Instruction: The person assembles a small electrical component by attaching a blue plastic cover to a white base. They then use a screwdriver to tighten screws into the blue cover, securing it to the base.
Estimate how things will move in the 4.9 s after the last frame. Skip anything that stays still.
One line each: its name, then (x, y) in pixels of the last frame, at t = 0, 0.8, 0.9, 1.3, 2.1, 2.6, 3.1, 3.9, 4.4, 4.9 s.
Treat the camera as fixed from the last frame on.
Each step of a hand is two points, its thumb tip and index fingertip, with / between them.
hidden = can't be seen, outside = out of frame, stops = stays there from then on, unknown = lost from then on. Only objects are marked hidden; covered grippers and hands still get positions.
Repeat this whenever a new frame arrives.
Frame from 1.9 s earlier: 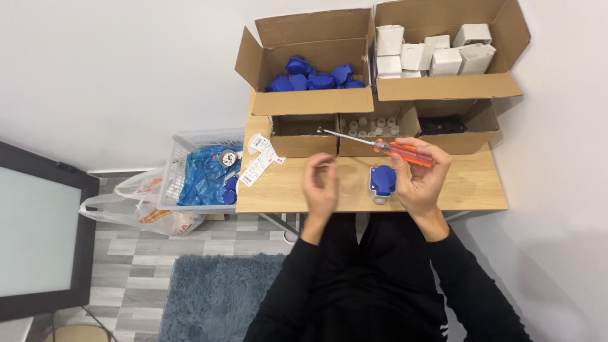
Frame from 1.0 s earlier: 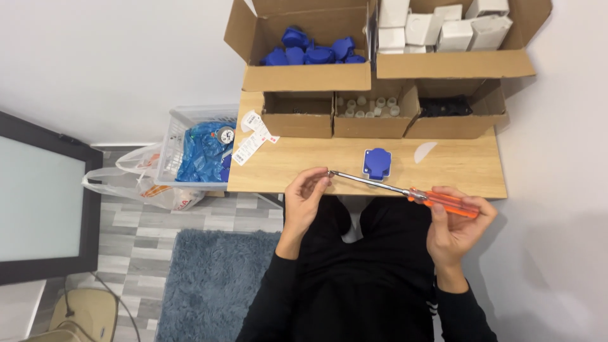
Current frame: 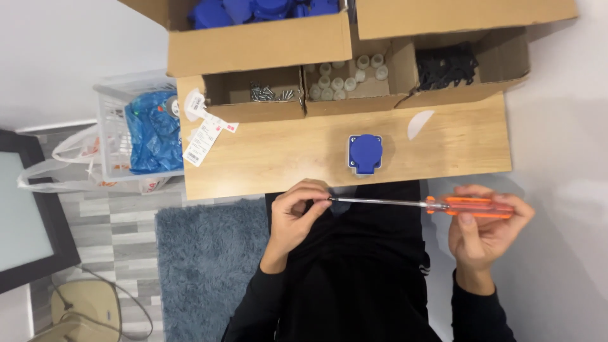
orange-handled screwdriver: (432, 205) (477, 168) (476, 162) (463, 137) (449, 127) (448, 135) (459, 122) (456, 127) (452, 135) (448, 134)
small metal screw: (329, 199) (376, 178) (379, 172) (387, 147) (393, 138) (390, 145) (394, 137) stops
left hand: (331, 203)/(329, 197) (364, 177)/(362, 150) (373, 175)/(375, 146) (370, 172)/(383, 141) (376, 176)/(381, 141) stops
right hand: (465, 211)/(499, 200) (521, 164)/(513, 141) (512, 160)/(503, 132) (484, 143)/(471, 113) (448, 153)/(504, 82) (398, 130)/(479, 85) (468, 141)/(497, 67) (469, 148)/(492, 74) (423, 142)/(470, 91) (449, 156)/(451, 97)

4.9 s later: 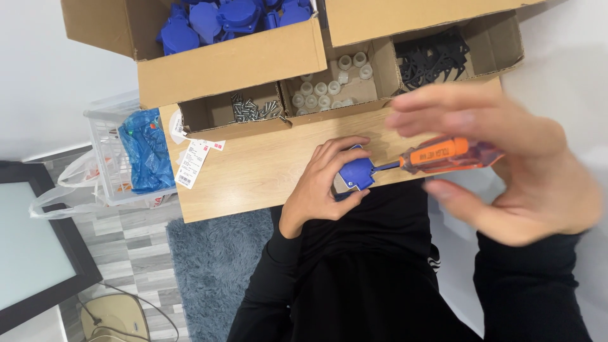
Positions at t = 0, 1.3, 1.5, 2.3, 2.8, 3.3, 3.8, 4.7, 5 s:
orange-handled screwdriver: (429, 159) (432, 169) (431, 162) (424, 172) (422, 169) (421, 163) (417, 171) (422, 175) (422, 183)
right hand: (434, 179)/(427, 122) (449, 189)/(451, 140) (405, 181)/(440, 129) (423, 189)/(436, 153) (374, 177)/(423, 138) (433, 188)/(421, 146) (376, 201)/(424, 141) (430, 195)/(421, 170) (452, 172)/(432, 166)

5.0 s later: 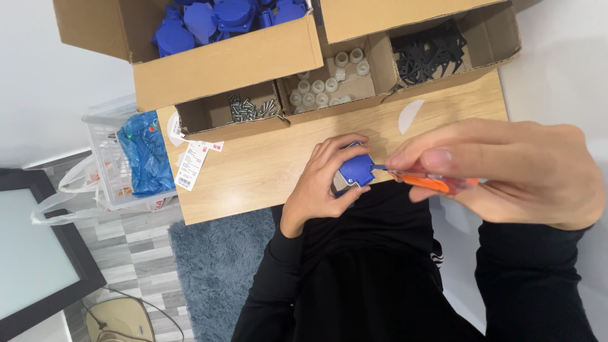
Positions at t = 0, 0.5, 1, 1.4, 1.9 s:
orange-handled screwdriver: (418, 178) (413, 175) (485, 126) (433, 125) (391, 134)
left hand: (370, 188)/(368, 151) (374, 188)/(368, 150) (380, 192)/(359, 135) (378, 184)/(357, 138) (370, 183)/(346, 135)
right hand: (447, 166)/(426, 160) (402, 206)/(401, 162) (534, 126)/(603, 100) (472, 124)/(507, 109) (414, 142)/(424, 125)

